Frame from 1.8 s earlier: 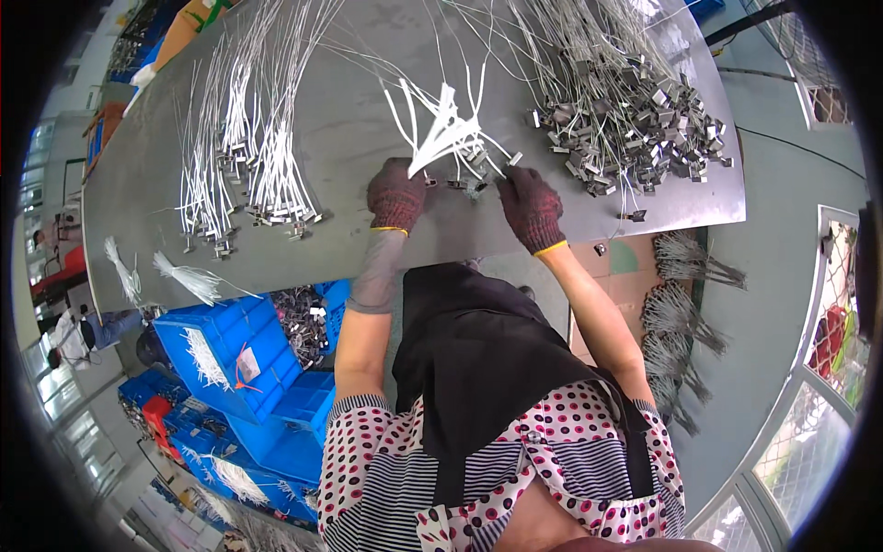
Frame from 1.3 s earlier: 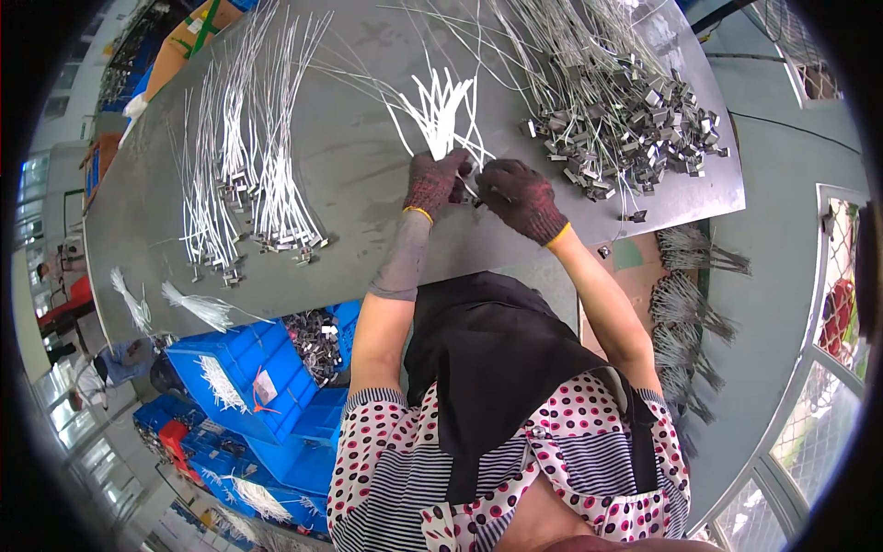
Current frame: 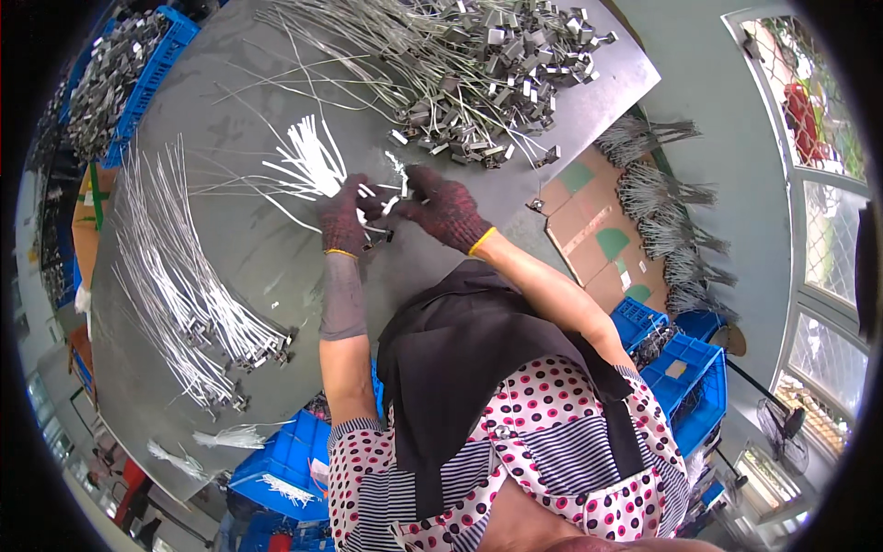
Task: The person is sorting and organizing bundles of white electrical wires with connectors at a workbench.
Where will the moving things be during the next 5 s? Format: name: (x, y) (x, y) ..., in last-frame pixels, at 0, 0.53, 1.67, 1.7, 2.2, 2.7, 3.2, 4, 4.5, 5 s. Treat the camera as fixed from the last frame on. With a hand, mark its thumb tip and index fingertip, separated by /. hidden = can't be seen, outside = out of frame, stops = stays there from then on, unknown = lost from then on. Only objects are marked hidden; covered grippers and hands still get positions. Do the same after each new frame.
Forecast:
bundle of white sleeves: (317, 166) (334, 166) (464, 174) (459, 175) (431, 198) (409, 181) (386, 162) (480, 167) (383, 186) (329, 220)
wire with metal clip: hidden (476, 103) (552, 251) (552, 251) (540, 252) (475, 223) (352, 150) (339, 122) hidden hidden
wire with metal clip: hidden hidden hidden hidden hidden hidden hidden (529, 215) (547, 254) (500, 235)
left hand: (359, 175)/(361, 185) (387, 174)/(392, 182) (511, 187)/(511, 182) (506, 184)/(506, 178) (483, 206)/(483, 192) (458, 201)/(458, 197) (410, 183)/(413, 192) (515, 190)/(518, 186) (445, 171)/(453, 164) (382, 193)/(384, 191)
right hand: (410, 203)/(417, 172) (530, 195)/(535, 188) (599, 344)/(599, 347) (601, 342)/(600, 346) (596, 311)/(598, 319) (542, 244)/(534, 250) (477, 146)/(486, 131) (591, 298)/(586, 303) (606, 317)/(607, 325) (601, 282)/(605, 290)

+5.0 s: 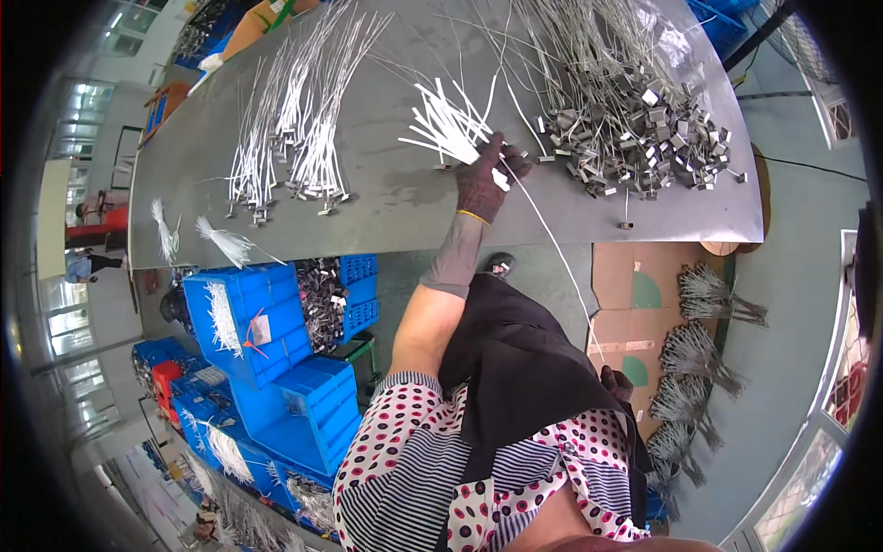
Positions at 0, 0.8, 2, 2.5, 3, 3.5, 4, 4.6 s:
bundle of white sleeves: (451, 130) (419, 132) (444, 145) (514, 153) (539, 152) (495, 206) (491, 177) (574, 169)
wire with metal clip: (559, 248) (524, 237) (506, 209) (508, 96) (507, 75) stops
wire with metal clip: hidden hidden hidden hidden hidden hidden (601, 110) (584, 281)
left hand: (501, 140)/(502, 144) (462, 141)/(466, 146) (489, 164)/(493, 164) (532, 184)/(528, 186) (519, 196)/(510, 191) (488, 255)/(498, 256) (509, 217)/(514, 223) (594, 208)/(597, 209)
right hand: (604, 371)/(603, 382) (582, 329)/(589, 340) (563, 288)/(565, 305) (539, 152)/(549, 159) (509, 173)/(517, 176) (605, 158)/(614, 155) (615, 179)/(620, 174) (567, 383)/(565, 381)

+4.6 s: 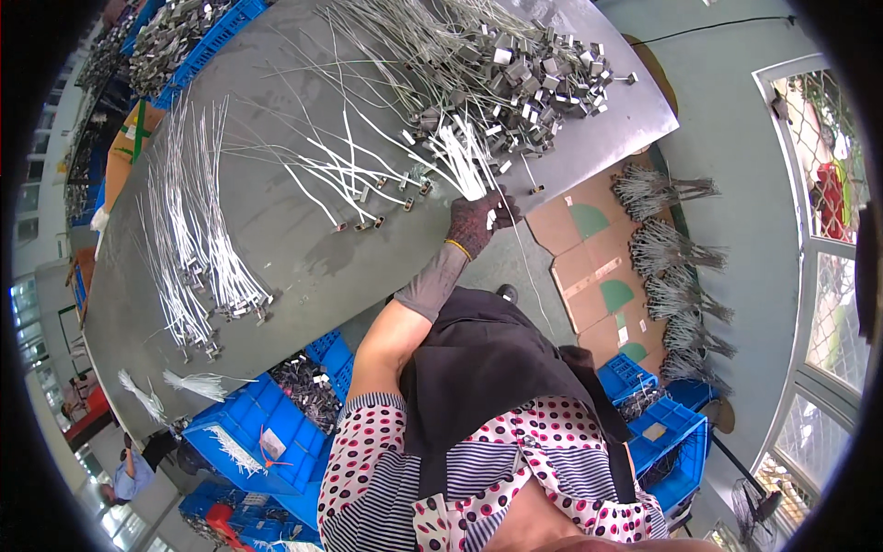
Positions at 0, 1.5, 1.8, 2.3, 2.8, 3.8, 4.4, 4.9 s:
bundle of white sleeves: (464, 163) (411, 147) (378, 148) (411, 154) (473, 157) (338, 171) (326, 173) (424, 174)
wire with metal clip: (524, 259) (384, 143) (334, 146) hidden hidden hidden hidden hidden
wire with metal clip: hidden hidden hidden (468, 95) (509, 236) (471, 247) (452, 244) (371, 134)
left hand: (500, 190)/(504, 189) (439, 164)/(442, 169) (402, 166)/(405, 180) (435, 177)/(438, 177) (497, 190)/(501, 184) (379, 163)/(393, 157) (373, 169)/(378, 172) (457, 207)/(456, 201)
right hand: (558, 352)/(555, 351) (467, 162)/(471, 166) (468, 128)/(487, 123) (510, 167)/(514, 160) (554, 335)/(551, 337) (568, 350)/(569, 358) (551, 330)/(555, 337) (467, 198)/(464, 199)

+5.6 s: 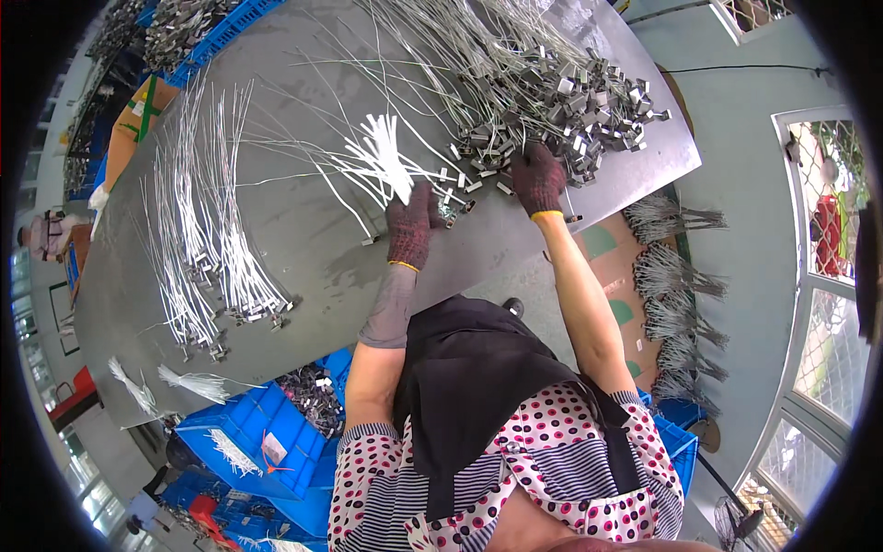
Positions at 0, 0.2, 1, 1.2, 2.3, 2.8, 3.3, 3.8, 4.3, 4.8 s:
bundle of white sleeves: (388, 161) (463, 160) (444, 145) (410, 152) (440, 166) (365, 177) (465, 184) (467, 180) (424, 173) (417, 177)
wire with metal clip: hidden (521, 128) (536, 264) (529, 261) (390, 126) (354, 153) hidden hidden hidden hidden
wire with metal clip: hidden hidden hidden hidden hidden hidden (527, 192) (526, 280) stops
left hand: (425, 185)/(432, 192) (490, 193)/(486, 204) (496, 161)/(501, 166) (463, 155)/(471, 155) (478, 206)/(471, 199) (419, 198)/(422, 201) (498, 214)/(498, 214) (499, 204)/(512, 204) (473, 190)/(482, 184) (461, 188)/(476, 185)
right hand: (518, 156)/(526, 153) (550, 207)/(551, 198) (572, 380)/(567, 374) (576, 373)/(571, 368) (473, 158)/(483, 149) (500, 146)/(510, 141) (561, 269)/(554, 259) (570, 398)/(571, 389) (579, 393)/(579, 387) (584, 376)/(581, 379)

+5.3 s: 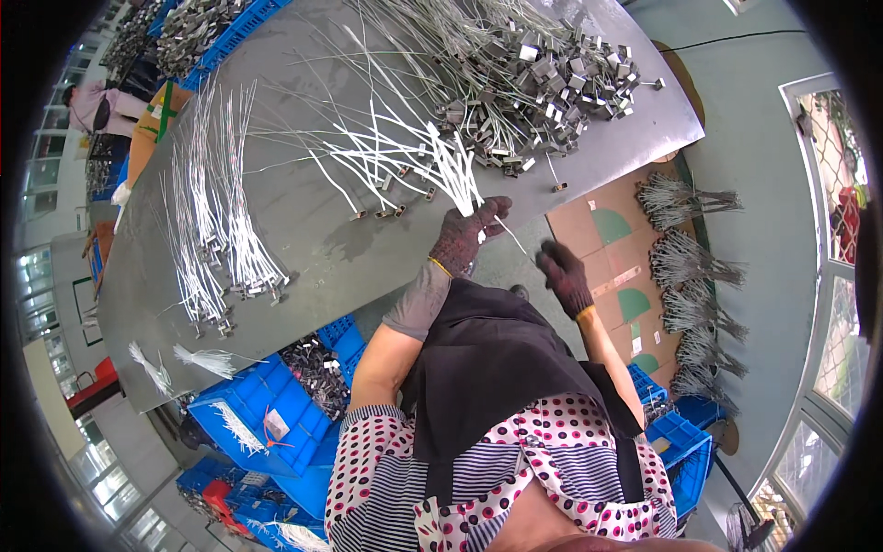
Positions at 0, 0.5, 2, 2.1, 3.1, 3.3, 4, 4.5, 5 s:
bundle of white sleeves: (458, 177) (422, 146) (436, 145) (430, 144) (392, 175) (363, 177) (393, 166) (381, 145) (399, 142)
wire with metal clip: (439, 149) (382, 120) hidden hidden hidden hidden hidden hidden hidden
wire with metal clip: hidden hidden (539, 245) (537, 244) (411, 170) (387, 166) (363, 140) (337, 141) hidden
left hand: (494, 205)/(505, 204) (442, 163)/(447, 180) (486, 158)/(499, 153) (478, 156)/(493, 150) (438, 185)/(452, 184) (415, 176)/(427, 175) (429, 188)/(432, 189) (403, 168)/(405, 183) (419, 172)/(420, 185)
right hand: (543, 257)/(545, 248) (453, 147)/(469, 137) (569, 373)/(569, 372) (569, 371)/(569, 370) (474, 245)/(479, 239) (463, 243)/(449, 257) (450, 184)/(452, 173) (456, 175)/(471, 167) (421, 192)/(435, 181)

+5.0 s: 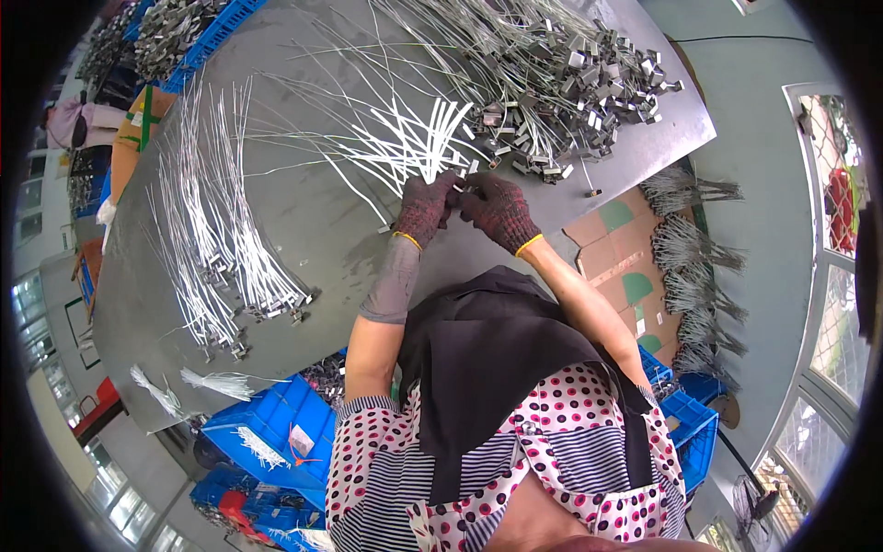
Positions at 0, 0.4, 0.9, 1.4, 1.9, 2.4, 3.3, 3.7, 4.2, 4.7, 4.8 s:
bundle of white sleeves: (429, 145) (467, 161) (443, 223) (421, 214) (502, 171) (439, 149) (466, 159) (413, 141) (440, 140) (400, 152) (415, 140)
wire with metal clip: hidden hidden hidden (473, 96) (538, 210) (549, 256) (451, 145) (406, 118) (398, 116) hidden hidden
left hand: (453, 178)/(452, 190) (454, 206)/(444, 203) (462, 265)/(474, 269) (458, 245)/(471, 244) (535, 207)/(540, 201) (490, 163)/(498, 155) (506, 191)/(509, 182) (462, 157)/(469, 153) (480, 168)/(484, 173) (410, 172)/(401, 176) (413, 174)/(402, 176)
right hand: (458, 201)/(469, 187) (439, 191)/(449, 185) (489, 125)/(507, 129) (526, 176)/(532, 169) (581, 309)/(574, 311) (597, 360)/(597, 367) (546, 194)/(547, 188) (494, 176)/(481, 192) (486, 135)/(473, 163) (521, 90)/(517, 87) (515, 100)/(513, 94)

